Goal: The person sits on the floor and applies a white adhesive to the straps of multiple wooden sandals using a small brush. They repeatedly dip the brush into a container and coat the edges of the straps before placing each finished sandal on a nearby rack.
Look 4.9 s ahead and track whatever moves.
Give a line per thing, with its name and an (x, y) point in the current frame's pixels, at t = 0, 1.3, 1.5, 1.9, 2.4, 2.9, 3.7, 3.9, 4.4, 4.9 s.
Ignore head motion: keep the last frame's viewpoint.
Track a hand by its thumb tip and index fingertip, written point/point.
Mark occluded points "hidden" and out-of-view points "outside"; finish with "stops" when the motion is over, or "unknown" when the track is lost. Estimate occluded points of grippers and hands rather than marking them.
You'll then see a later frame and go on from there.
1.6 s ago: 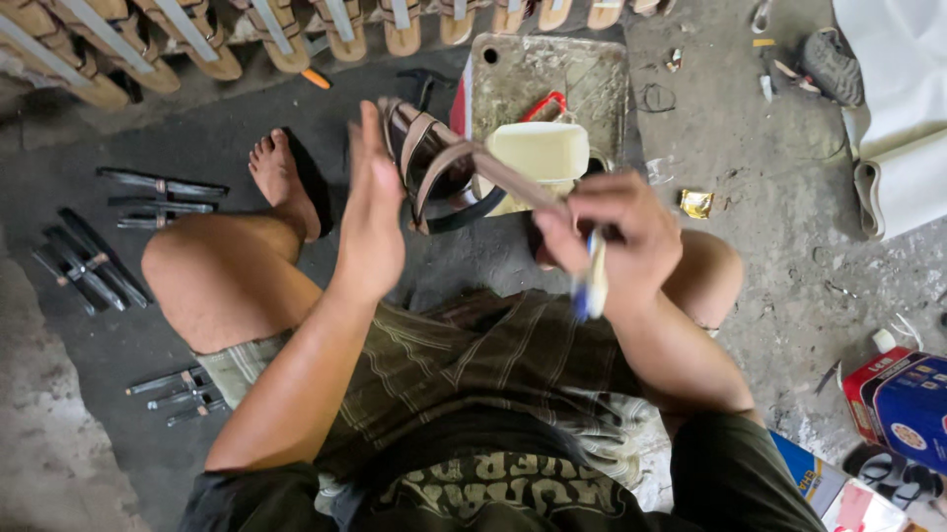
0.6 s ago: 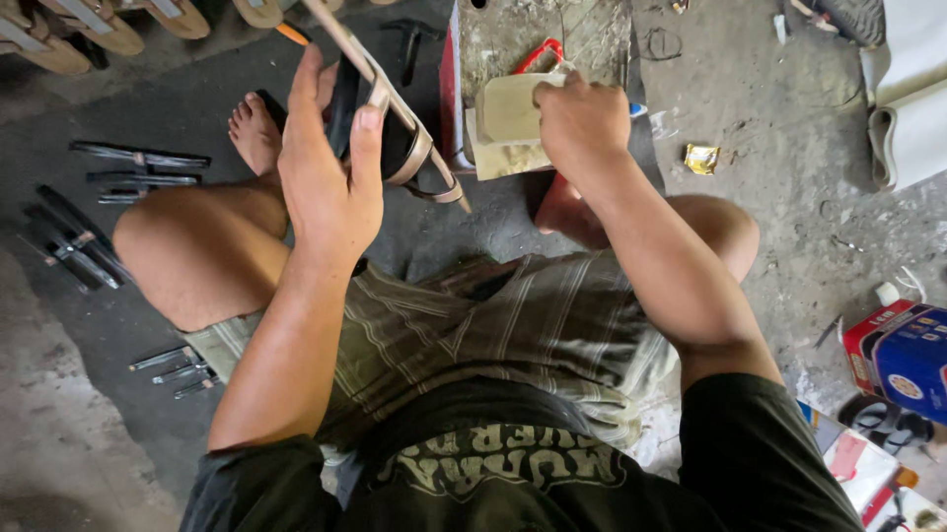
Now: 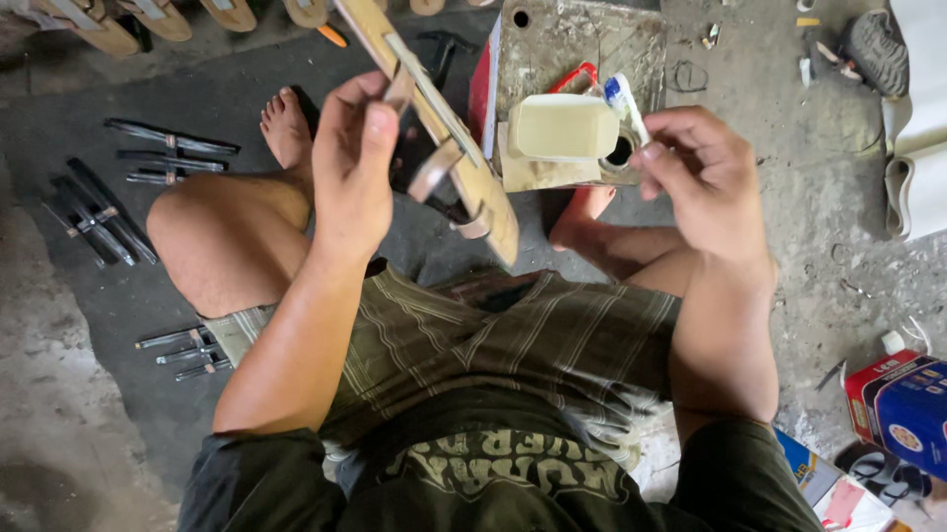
white and blue toothbrush: (641, 130) (555, 228) (552, 228) (571, 182) (590, 174) (584, 184) (577, 198) (574, 211) (572, 203) (566, 222)
wooden sandal with pinkish-brown straps: (432, 126) (485, 126) (482, 135) (529, 205) (535, 224) (511, 248) (500, 241) (494, 228) (494, 219) (468, 181)
left hand: (380, 114)/(378, 79) (484, 190)/(480, 166) (489, 189)/(468, 137) (518, 248)/(511, 166) (516, 256)/(518, 166) (502, 248)/(510, 151) (492, 215)/(490, 128) (484, 202)/(478, 116) (481, 197)/(471, 112) (458, 189)/(423, 105)
right hand: (649, 147)/(643, 128) (551, 232)/(556, 217) (554, 228)/(556, 213) (580, 196)/(584, 174) (592, 186)/(599, 169) (584, 188)/(592, 176) (576, 196)/(582, 187) (575, 201)/(576, 194) (568, 199)/(574, 190) (562, 218)/(565, 209)

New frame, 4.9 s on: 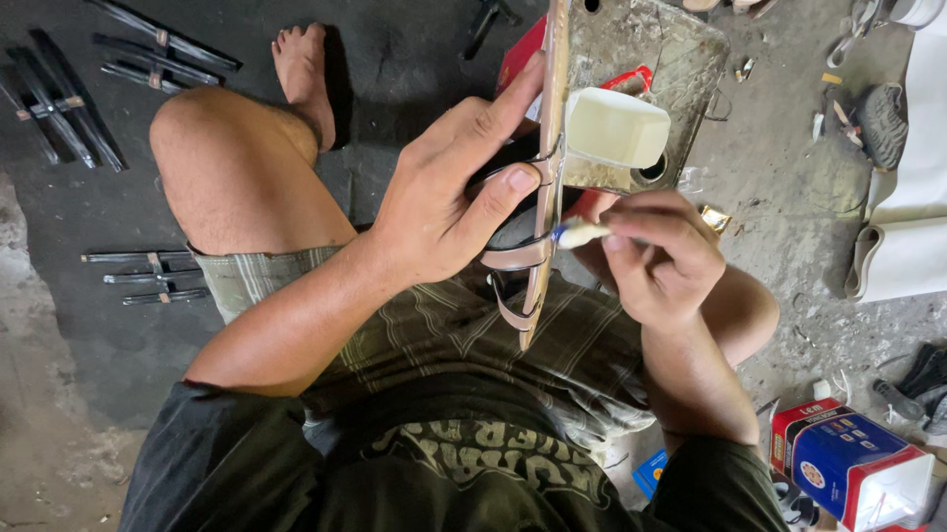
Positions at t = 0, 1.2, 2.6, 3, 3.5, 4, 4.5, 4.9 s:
white and blue toothbrush: (610, 231) (597, 239) (599, 243) (587, 262) (587, 273) (654, 267) (638, 178) (712, 173)
wooden sandal with pinkish-brown straps: (545, 170) (532, 164) (521, 160) (517, 158) (520, 159) (518, 158) (507, 115) (570, 124)
left hand: (532, 176)/(519, 75) (508, 145)/(491, 50) (494, 128)/(479, 46) (489, 125)/(474, 44) (492, 119)/(479, 42) (466, 95)/(461, 34) (478, 172)/(446, 121) (524, 269)/(534, 197)
right hand: (606, 226)/(613, 217) (594, 238)/(602, 228) (603, 237)/(608, 230) (591, 250)/(598, 245) (591, 255)/(592, 250) (658, 251)/(641, 236) (634, 185)/(593, 166) (675, 188)/(697, 137)

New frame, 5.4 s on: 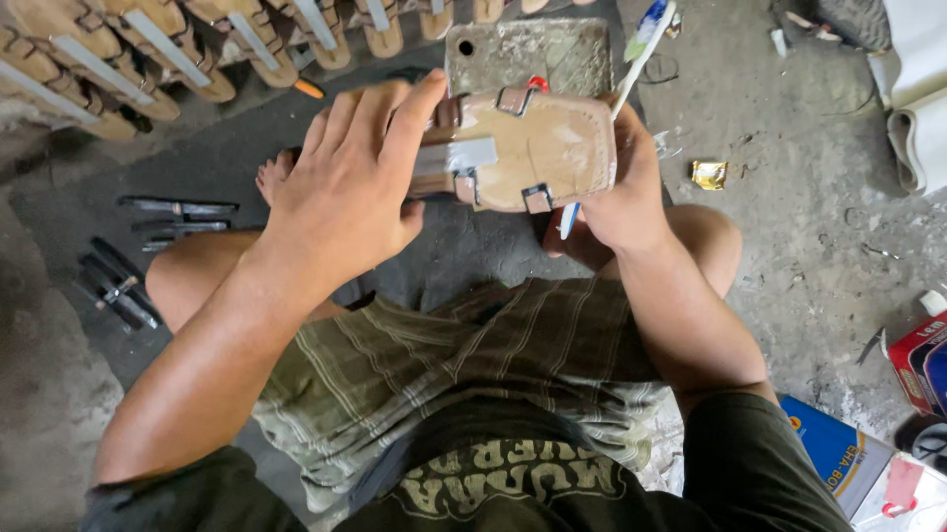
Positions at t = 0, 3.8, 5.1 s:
white and blue toothbrush: (617, 111) (439, 187) (531, 124)
wooden sandal with pinkish-brown straps: (466, 151) hidden outside
right hand: (549, 170)/(571, 110) (417, 207)/(431, 201) (519, 172)/(523, 155)

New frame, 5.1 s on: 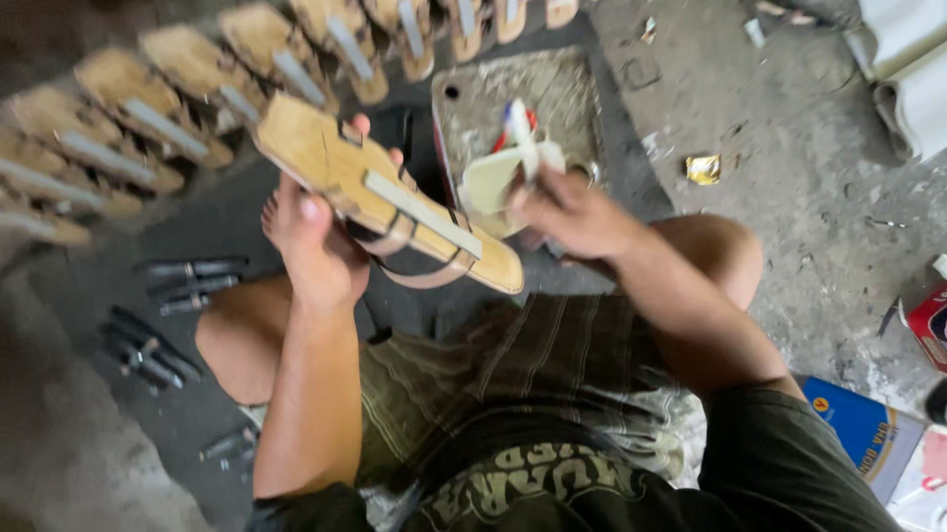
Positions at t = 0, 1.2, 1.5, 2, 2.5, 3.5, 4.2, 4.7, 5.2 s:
white and blue toothbrush: (528, 160) (565, 211) (538, 204) (525, 205) (529, 210) (531, 227) (539, 227) (542, 222) (548, 215)
wooden sandal with pinkish-brown straps: (388, 199) (316, 160) (418, 164) (443, 154) (437, 151) (445, 159) (470, 211) (482, 222) (489, 225)
left hand: (308, 202)/(323, 122) (382, 206)/(235, 154) (443, 233)/(376, 171) (472, 227)/(472, 220) (465, 226)/(471, 218) (480, 235)/(467, 215) (501, 272)/(450, 191) (509, 289)/(456, 181) (511, 298)/(457, 170)
right hand: (523, 206)/(525, 189) (579, 213)/(572, 203) (552, 213)/(543, 195) (533, 217)/(528, 198) (539, 214)/(534, 200) (536, 236)/(531, 219) (540, 229)/(534, 218) (546, 228)/(540, 218) (550, 222)/(550, 207)

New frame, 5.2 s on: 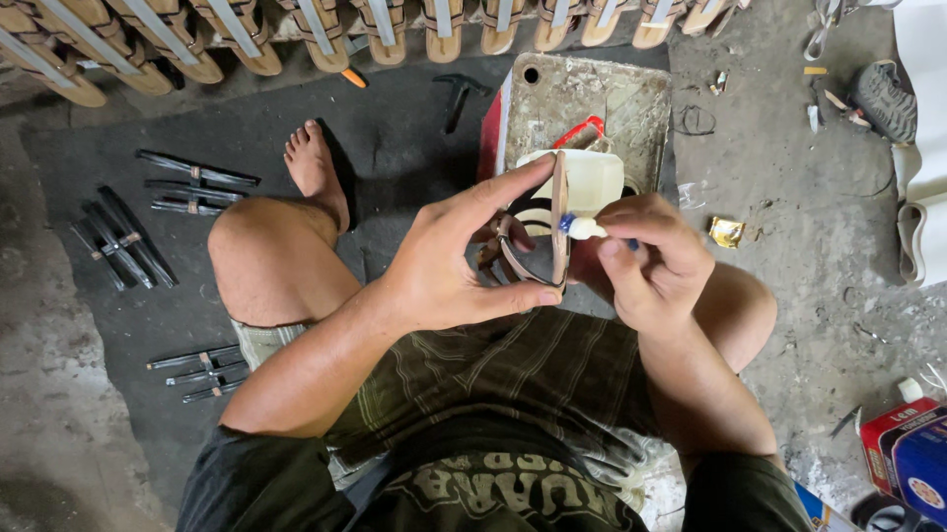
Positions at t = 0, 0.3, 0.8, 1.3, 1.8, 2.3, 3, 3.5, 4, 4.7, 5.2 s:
white and blue toothbrush: (607, 233) (608, 240) (606, 253) (612, 224) (563, 237) (626, 183) (596, 243) (598, 250) (605, 262) (603, 258) (593, 272)
wooden sandal with pinkish-brown straps: (555, 225) (553, 239) (551, 259) (539, 258) (489, 246) (471, 217) (535, 266) (539, 268) (540, 269) (538, 264) (534, 260)
left hand: (551, 303)/(543, 160) (548, 308)/(542, 160) (543, 300)/(537, 159) (516, 247)/(522, 142) (439, 179)/(483, 131) (413, 136)/(486, 146) (519, 234)/(514, 147) (523, 236)/(521, 146) (524, 232)/(521, 148) (519, 238)/(514, 154) (506, 226)/(502, 145)
right hand: (606, 240)/(612, 225) (606, 243)/(607, 231) (606, 257)/(610, 245) (614, 231)/(619, 219) (583, 238)/(585, 225) (593, 187)/(584, 176) (601, 249)/(601, 236) (606, 245)/(604, 235) (609, 252)/(610, 243) (603, 256)/(606, 247) (589, 267)/(595, 259)

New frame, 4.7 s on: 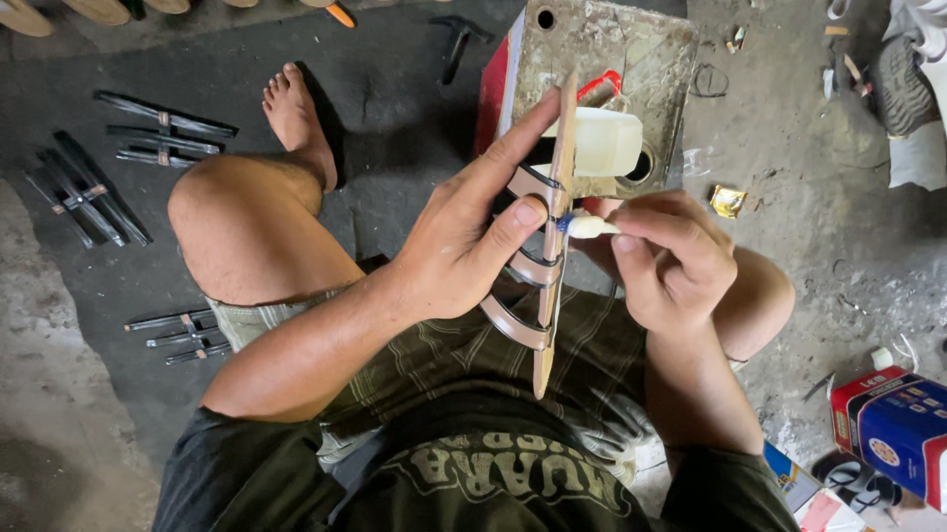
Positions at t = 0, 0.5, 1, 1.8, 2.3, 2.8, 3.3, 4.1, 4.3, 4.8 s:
white and blue toothbrush: (617, 229) (606, 244) (612, 255) (625, 195) (660, 195) (614, 175) (628, 144) (618, 191) (610, 207) (602, 219)
wooden sandal with pinkish-brown straps: (552, 236) (547, 231) (541, 226) (524, 237) (546, 95) (499, 94) (482, 76) (571, 137) (566, 136) (552, 131)
left hand: (534, 206)/(529, 106) (519, 192)/(515, 95) (514, 175)/(508, 91) (466, 159)/(492, 82) (429, 119)/(470, 122) (449, 130)/(484, 74) (446, 108)/(461, 51) (524, 201)/(552, 157) (522, 199)/(548, 161) (513, 187)/(540, 173)
right hand: (617, 226)/(622, 217) (601, 238)/(609, 231) (614, 244)/(618, 235) (611, 219)/(615, 201) (571, 235)/(563, 208) (593, 188)/(585, 163) (619, 159)/(617, 150) (626, 190)/(632, 179) (613, 207)/(616, 197) (605, 217)/(611, 206)

